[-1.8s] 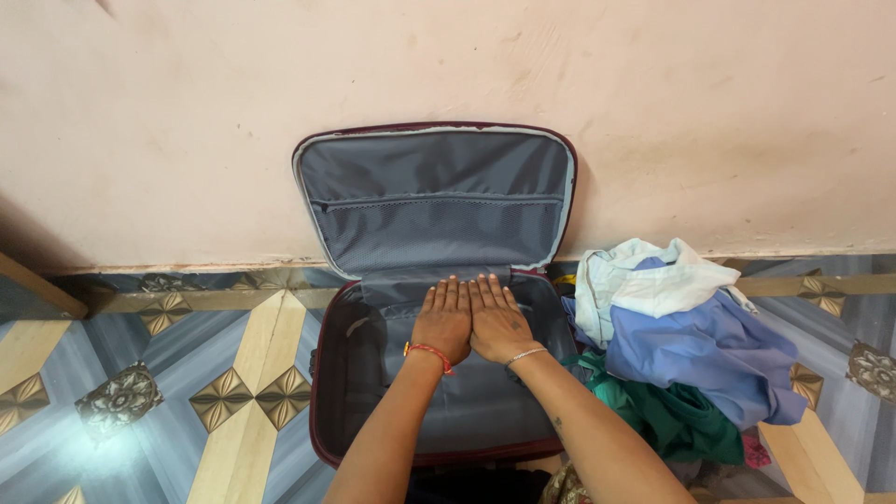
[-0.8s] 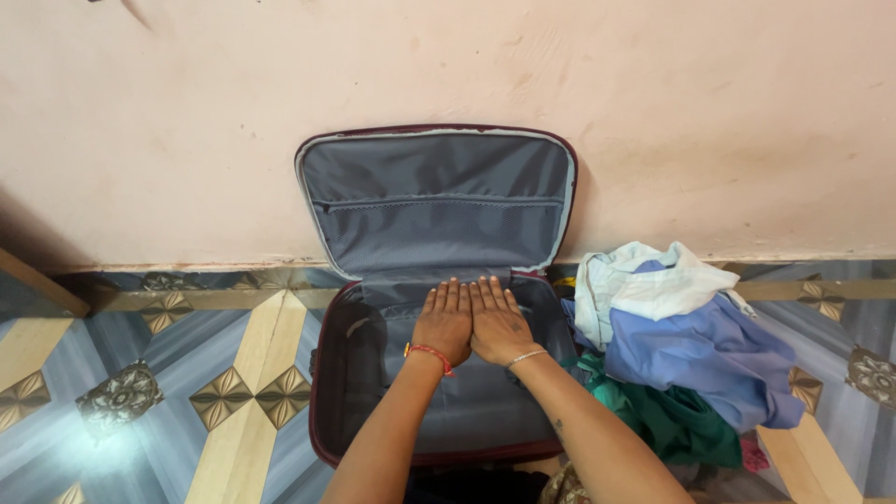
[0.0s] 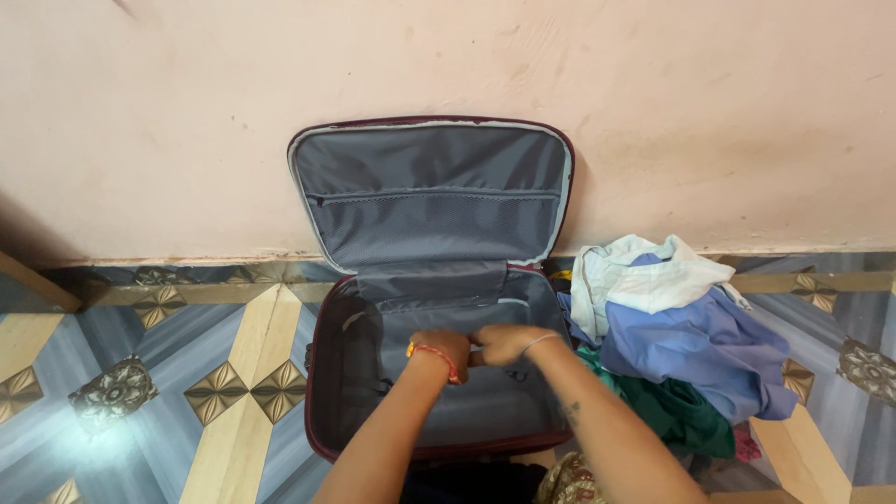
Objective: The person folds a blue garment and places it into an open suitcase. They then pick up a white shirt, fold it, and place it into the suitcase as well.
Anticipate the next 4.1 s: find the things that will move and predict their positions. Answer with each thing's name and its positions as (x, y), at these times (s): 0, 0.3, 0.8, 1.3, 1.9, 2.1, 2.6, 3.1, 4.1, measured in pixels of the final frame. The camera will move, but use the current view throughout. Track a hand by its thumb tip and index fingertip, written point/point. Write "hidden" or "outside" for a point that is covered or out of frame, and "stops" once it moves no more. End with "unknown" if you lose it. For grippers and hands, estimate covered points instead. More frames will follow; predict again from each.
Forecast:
blue garment with pink drawstring: (694, 346) (694, 346) (692, 344) (706, 350) (753, 227) (693, 177) (476, 265) (419, 276) (404, 264)
left hand: (457, 377)/(452, 358) (482, 393)/(486, 358) (480, 406)/(487, 365) (477, 427)/(476, 383) (499, 410)/(511, 340) (553, 370)/(495, 266) (450, 284)/(455, 278) (377, 272)/(357, 256) (355, 260)/(356, 244)
right hand: (467, 365)/(464, 340) (535, 335)/(544, 314) (610, 319)/(623, 294) (642, 331)/(650, 330) (813, 168)/(806, 147) (697, 234)/(684, 206) (464, 321)/(492, 265) (514, 296)/(506, 288) (535, 230)/(539, 206)

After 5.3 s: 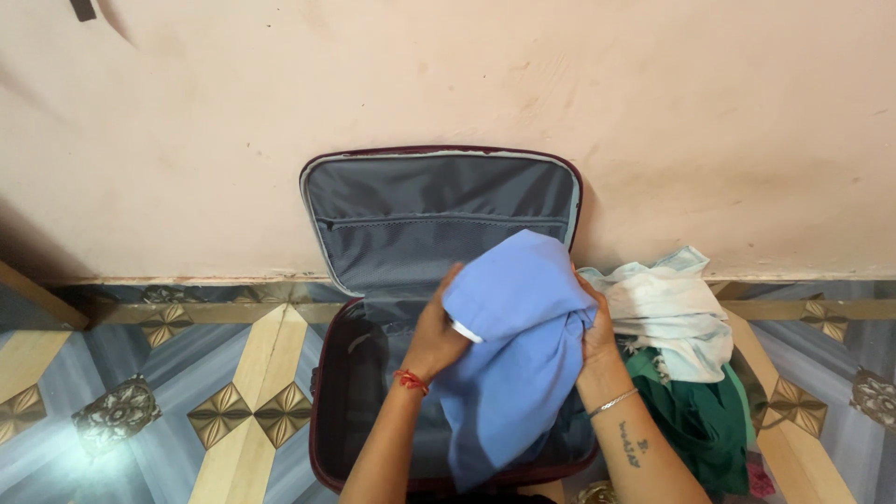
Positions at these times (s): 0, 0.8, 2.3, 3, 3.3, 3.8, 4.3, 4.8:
blue garment with pink drawstring: (514, 336) (507, 334) (466, 365) (508, 367) (517, 366) (520, 362) (507, 365) (501, 372)
left hand: (480, 313)/(461, 265) (444, 298)/(440, 293) (425, 287)/(427, 270) (458, 320)/(477, 297) (489, 340)/(506, 311) (497, 333)/(499, 317) (473, 311)/(486, 280) (463, 323)/(471, 304)
right hand: (579, 276)/(561, 271) (589, 273)/(577, 264) (513, 358)/(510, 335) (567, 286)/(576, 285) (564, 286)/(569, 289) (555, 286)/(560, 286) (525, 294)/(533, 288) (506, 312)/(498, 292)

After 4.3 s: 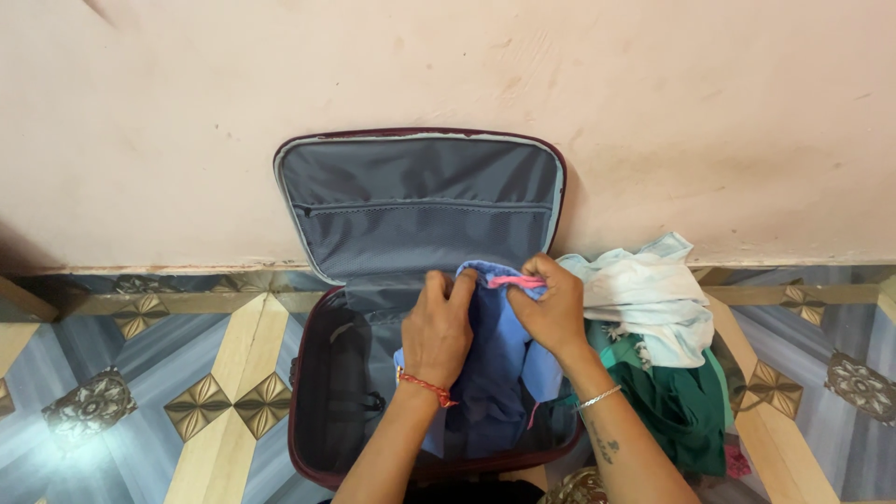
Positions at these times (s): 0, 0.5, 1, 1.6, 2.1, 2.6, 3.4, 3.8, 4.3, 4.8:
blue garment with pink drawstring: (493, 357) (487, 364) (483, 365) (485, 365) (443, 345) (424, 345) (429, 354) (428, 350) stops
left hand: (458, 303)/(471, 271) (448, 315)/(456, 295) (456, 314)/(447, 303) (448, 344)/(479, 300) (425, 311)/(379, 239) (382, 285)/(342, 229) (409, 291)/(342, 246) (393, 277)/(350, 247) (391, 278)/(348, 248) (382, 273)/(344, 242)
right hand: (511, 285)/(519, 278) (492, 303)/(484, 283) (493, 305)/(492, 284) (497, 294)/(504, 280) (470, 324)/(470, 289) (466, 341)/(427, 308) (462, 358)/(442, 309) (468, 345)/(447, 325) (464, 350)/(462, 333) (462, 353)/(464, 316)

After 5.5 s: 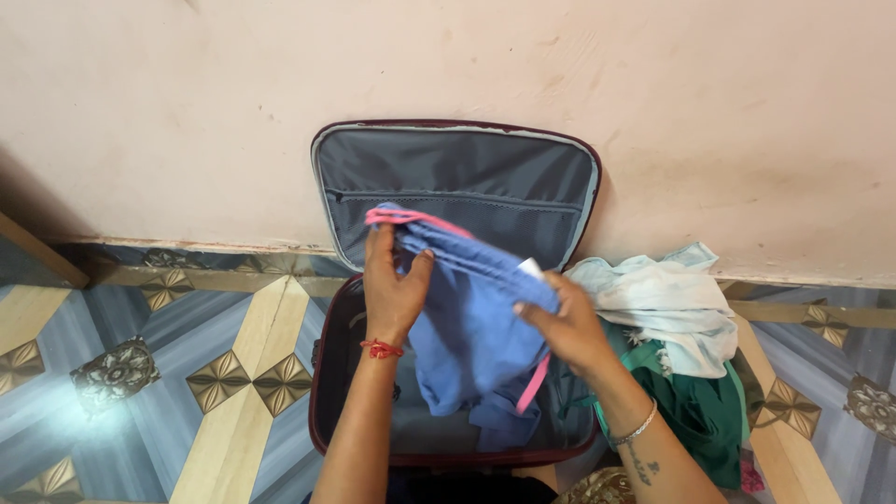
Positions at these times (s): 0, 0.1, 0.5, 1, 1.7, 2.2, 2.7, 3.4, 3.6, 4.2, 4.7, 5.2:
blue garment with pink drawstring: (469, 319) (484, 311) (486, 322) (504, 306) (559, 266) (580, 227) (566, 222) (603, 251) (602, 255) (606, 246) (617, 251) (598, 286)
left hand: (426, 253)/(398, 216) (426, 254)/(412, 218) (420, 256)/(410, 235) (469, 289)/(459, 267) (497, 310)/(489, 288) (399, 244)/(390, 224) (423, 238)/(394, 236) (487, 299)/(489, 285) (514, 321)/(515, 305) (521, 348)/(521, 325) (436, 269)/(438, 248) (496, 314)/(489, 304)
right hand: (516, 309)/(513, 288) (545, 283)/(551, 267) (532, 291)/(524, 287) (578, 258)/(546, 249) (715, 175)/(690, 144) outside outside (817, 150)/(793, 137) (801, 164)/(777, 140) (814, 159)/(786, 135) outside (822, 169)/(813, 135)

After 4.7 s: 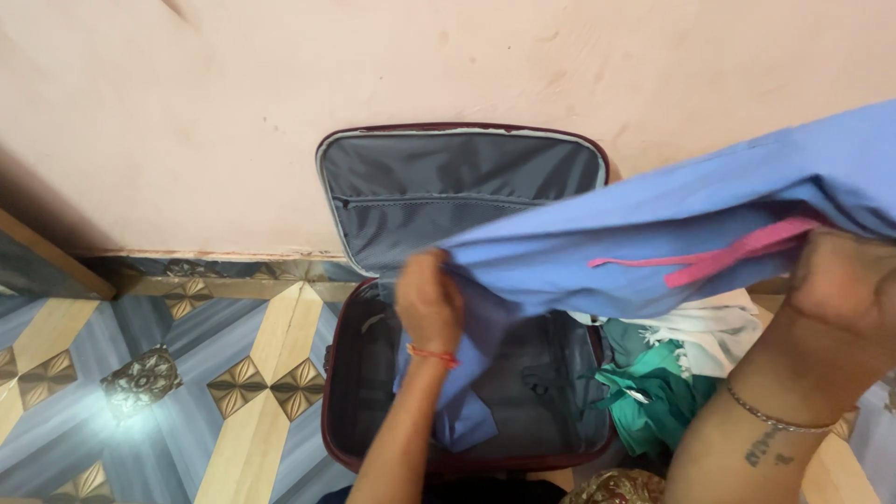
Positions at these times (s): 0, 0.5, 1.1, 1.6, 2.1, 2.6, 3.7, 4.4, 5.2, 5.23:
blue garment with pink drawstring: (616, 252) (600, 287) (471, 333) (445, 309) (465, 303) (463, 311) (461, 317) (445, 314) (436, 319) (437, 318)
left hand: (439, 271)/(440, 251) (498, 316)/(492, 306) (440, 247)/(453, 238) (417, 246)/(423, 223) (406, 247)/(411, 222) (432, 265)/(433, 204) (358, 247)/(353, 228) (336, 247)/(326, 227) (329, 245)/(314, 222) (328, 245)/(313, 222)
right hand: outside (831, 165)/(823, 129) (550, 250)/(541, 255) (492, 321)/(483, 309) (521, 282)/(516, 255) (505, 302)/(490, 293) (558, 296)/(547, 291) (555, 311)/(538, 276) (513, 313)/(499, 285) (517, 306)/(504, 279)

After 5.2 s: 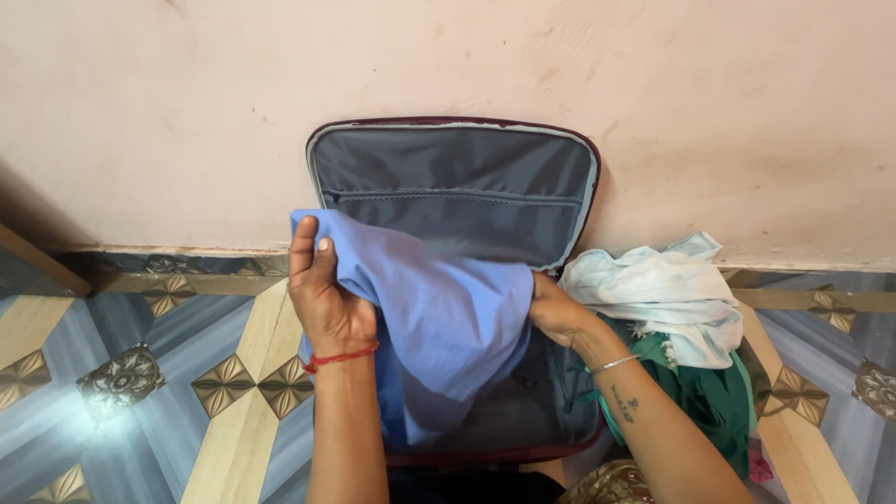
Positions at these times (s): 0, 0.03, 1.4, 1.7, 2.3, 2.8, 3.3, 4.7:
blue garment with pink drawstring: (434, 315) (435, 314) (520, 305) (508, 320) (484, 325) (487, 286) (483, 301) (482, 296)
left hand: (326, 241)/(311, 218) (325, 241)/(310, 218) (428, 269)/(378, 210) (439, 280)/(414, 213) (420, 285)/(421, 243) (390, 238)/(389, 202) (399, 242)/(379, 202) (398, 250)/(382, 210)
right hand: (508, 308)/(493, 281) (512, 301)/(498, 275) (634, 227)/(650, 202) (627, 247)/(632, 211) (582, 271)/(576, 256) (613, 267)/(631, 186) (599, 252)/(594, 219) (585, 256)/(586, 209)

